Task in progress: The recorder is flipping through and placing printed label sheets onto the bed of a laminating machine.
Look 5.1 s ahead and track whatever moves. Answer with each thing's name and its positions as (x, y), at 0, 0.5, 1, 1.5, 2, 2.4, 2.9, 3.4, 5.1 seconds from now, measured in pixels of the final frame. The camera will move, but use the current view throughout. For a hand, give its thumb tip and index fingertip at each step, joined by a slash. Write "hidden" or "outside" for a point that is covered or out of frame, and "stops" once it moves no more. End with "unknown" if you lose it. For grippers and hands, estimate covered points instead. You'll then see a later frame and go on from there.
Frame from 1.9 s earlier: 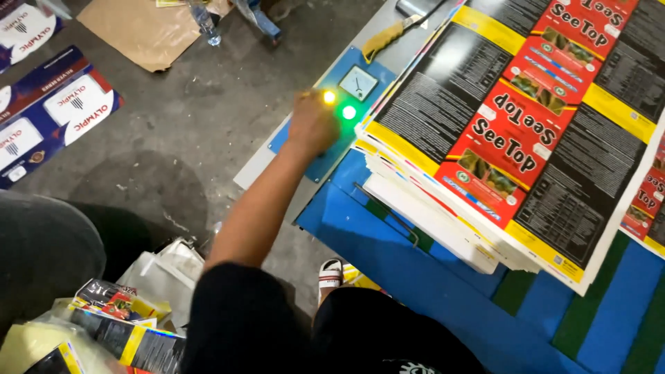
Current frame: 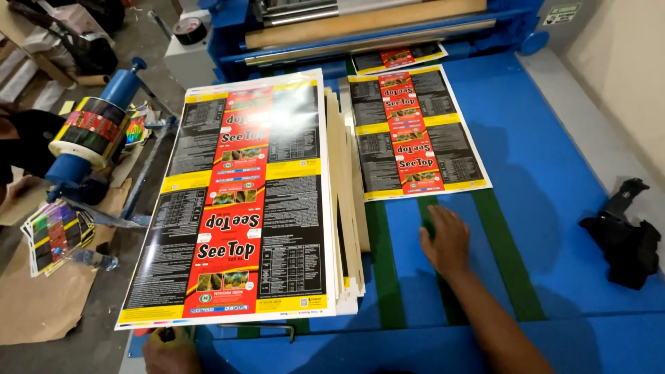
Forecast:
printed SeeTop label sheet: (237, 179) (237, 179) (237, 179) (254, 187) (384, 173) (429, 202) (414, 175) (339, 123) (339, 123)
printed SeeTop label sheet: hidden hidden hidden hidden (231, 168) (231, 168) (232, 173) (244, 173) hidden
right hand: (424, 230)/(433, 207) (397, 206)/(411, 182) (418, 243)/(430, 216) (399, 302)/(392, 275) (485, 283)/(480, 284) (509, 291)/(510, 287) (475, 248)/(471, 245) (426, 288)/(419, 271) unknown

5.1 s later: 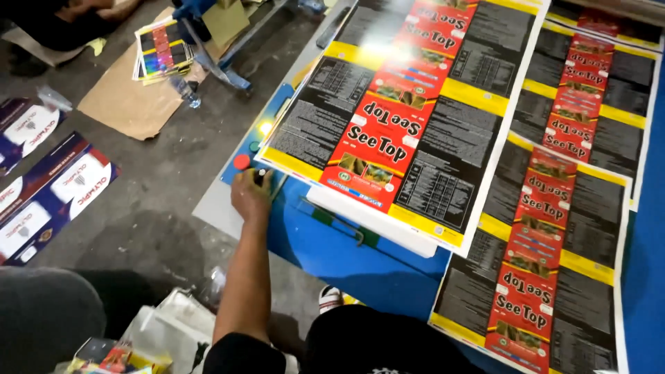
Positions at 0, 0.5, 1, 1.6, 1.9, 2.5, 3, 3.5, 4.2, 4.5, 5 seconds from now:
printed SeeTop label sheet: hidden hidden (500, 245) (524, 198) (517, 160) (538, 71) stops
printed SeeTop label sheet: (410, 75) (410, 75) (410, 75) (410, 75) (419, 98) (463, 106) hidden hidden (535, 200) (536, 166) (632, 53)
printed SeeTop label sheet: hidden hidden hidden hidden hidden (357, 97) (357, 97) (357, 97) (357, 97) (437, 86) (506, 95)
small black control knob: (260, 176) (227, 217) hidden hidden hidden (261, 197) (243, 202) (234, 205) (255, 205) (275, 206) (275, 206)
left hand: (265, 179)/(252, 175) (233, 215)/(223, 209) (198, 228)/(196, 227) (360, 247)/(367, 216) (342, 243)/(354, 223) (457, 280)/(474, 252) (240, 205)/(239, 211) (243, 202)/(229, 203) (241, 223)/(228, 215) (361, 254)/(349, 201) (395, 254)/(410, 227)

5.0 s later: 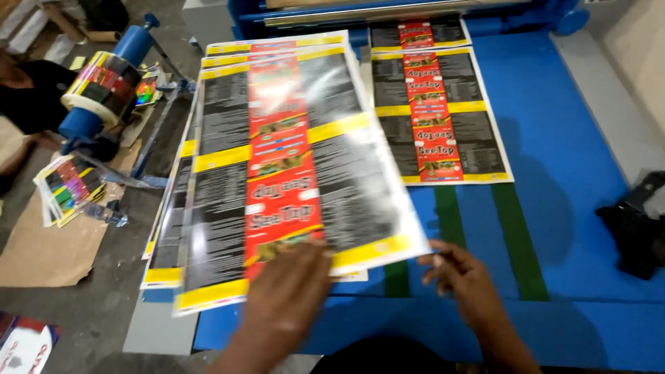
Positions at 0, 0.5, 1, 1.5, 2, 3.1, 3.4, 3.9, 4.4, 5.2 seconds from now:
printed SeeTop label sheet: (279, 148) (412, 153) (450, 208) (433, 149) (426, 49) (426, 49) (426, 49) (426, 49) hidden hidden
printed SeeTop label sheet: (166, 234) (166, 234) (267, 138) (264, 152) (302, 122) (444, 174) (436, 144) (412, 48) stops
printed SeeTop label sheet: hidden hidden hidden hidden (194, 196) (268, 143) (265, 146) (325, 151) (442, 174) (437, 151)
printed SeeTop label sheet: hidden hidden hidden hidden hidden hidden hidden (202, 165) (202, 165) (264, 139)
left hand: (322, 282)/(325, 253) (332, 287)/(325, 250) (264, 266)/(269, 248) (260, 286)/(264, 258) (358, 279)/(365, 250) (273, 277)/(276, 258) (271, 282)/(271, 259) (376, 294)/(383, 262) (308, 277)/(277, 229) (270, 272)/(277, 252)
right hand: (439, 260)/(432, 248) (511, 276)/(509, 264) (530, 310)/(528, 315) (491, 211)/(489, 207) (429, 270)/(420, 245) (514, 264)/(510, 256) (498, 218)/(492, 213) (423, 280)/(411, 263) (535, 292)/(532, 283) (499, 218)/(499, 213)

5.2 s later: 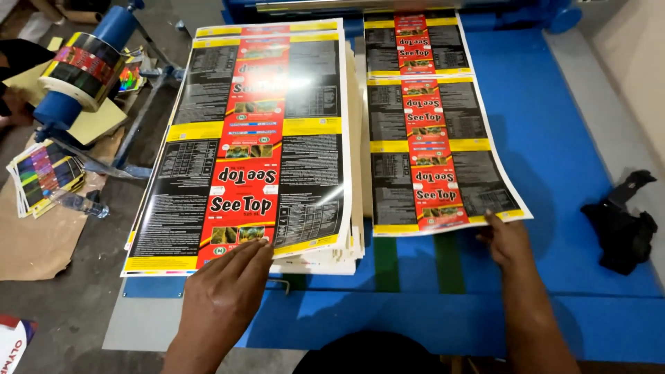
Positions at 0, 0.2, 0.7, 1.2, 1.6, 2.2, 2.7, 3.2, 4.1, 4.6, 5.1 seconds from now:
printed SeeTop label sheet: (429, 145) (410, 47) (410, 47) (410, 47) (410, 47) (410, 47) (410, 47) hidden hidden hidden hidden
printed SeeTop label sheet: (253, 129) (250, 130) (308, 140) (456, 184) (446, 184) (416, 42) (416, 42) (416, 42) (416, 42) (416, 42) hidden
printed SeeTop label sheet: hidden hidden (185, 151) (185, 151) (256, 115) (251, 129) (356, 148) (460, 192) (418, 48) stops
printed SeeTop label sheet: hidden hidden hidden hidden hidden hidden (219, 130) (219, 130) (262, 129) (387, 149) (458, 200)
left hand: (258, 265)/(265, 245) (262, 261)/(263, 244) (396, 302)/(391, 264) (295, 271)/(270, 230) (266, 254)/(271, 231) (288, 263)/(288, 248) (352, 278)/(350, 250) (286, 256)/(277, 225) (299, 264)/(300, 239) (340, 272)/(337, 246) (290, 252)/(279, 223)
right hand: (488, 214)/(488, 210) (487, 211)/(482, 209) (438, 259)/(430, 244) (554, 307)/(558, 293) (526, 286)/(525, 274) (475, 237)/(474, 226) (476, 256)/(473, 250) (548, 303)/(546, 296) (465, 242)/(463, 230) (493, 270)/(490, 260) (535, 303)/(533, 297)

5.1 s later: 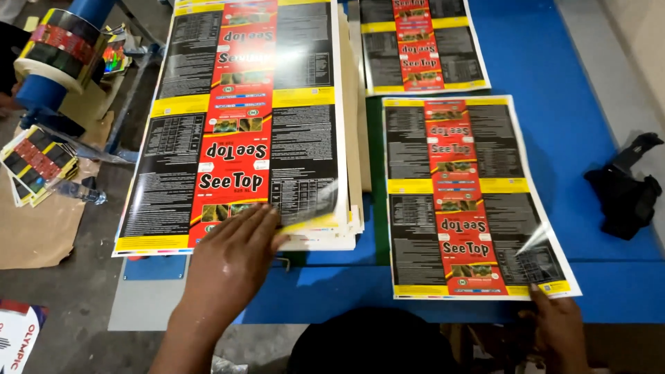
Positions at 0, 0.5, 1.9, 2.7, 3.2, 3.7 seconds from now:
printed SeeTop label sheet: (457, 186) (430, 140) (423, 37) hidden hidden hidden
printed SeeTop label sheet: (240, 102) (242, 107) (453, 191) (326, 17) (326, 17) hidden
printed SeeTop label sheet: hidden hidden (243, 96) (270, 119) (401, 144) (459, 202)
printed SeeTop label sheet: hidden hidden hidden (151, 169) (151, 169) (241, 104)
left hand: (285, 243)/(273, 214) (272, 244)/(273, 225) (268, 236)/(272, 215) (361, 268)/(363, 235) (327, 244)/(311, 208) (264, 231)/(272, 207)
right hand: (533, 287)/(531, 281) (495, 215)/(491, 212) (546, 287)/(542, 285) (459, 244)/(452, 230) (528, 247)/(526, 236) (545, 292)/(547, 285)

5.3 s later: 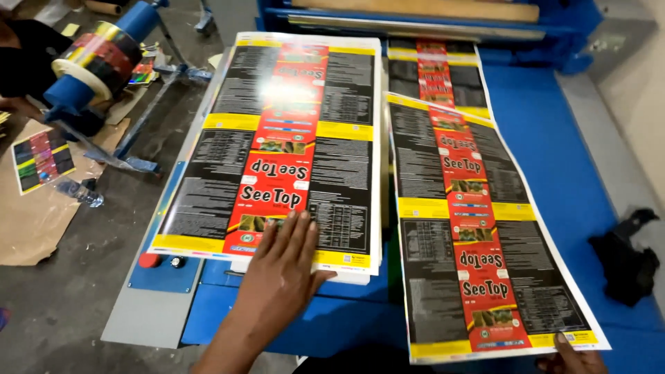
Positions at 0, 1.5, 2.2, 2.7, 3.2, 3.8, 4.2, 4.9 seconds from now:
printed SeeTop label sheet: (288, 127) (395, 164) (471, 239) (460, 190) (471, 77) stops
printed SeeTop label sheet: hidden (259, 127) (300, 123) (299, 128) (350, 155) (475, 211) (470, 234) (472, 174)
printed SeeTop label sheet: hidden hidden hidden hidden (220, 157) (220, 157) (298, 124) (304, 142)
left hand: (332, 269)/(312, 224) (374, 300)/(371, 267) (302, 245)/(303, 233) (303, 254)/(305, 240) (418, 307)/(416, 278) (322, 273)/(309, 236) (307, 250)/(312, 229) (324, 268)/(333, 247)

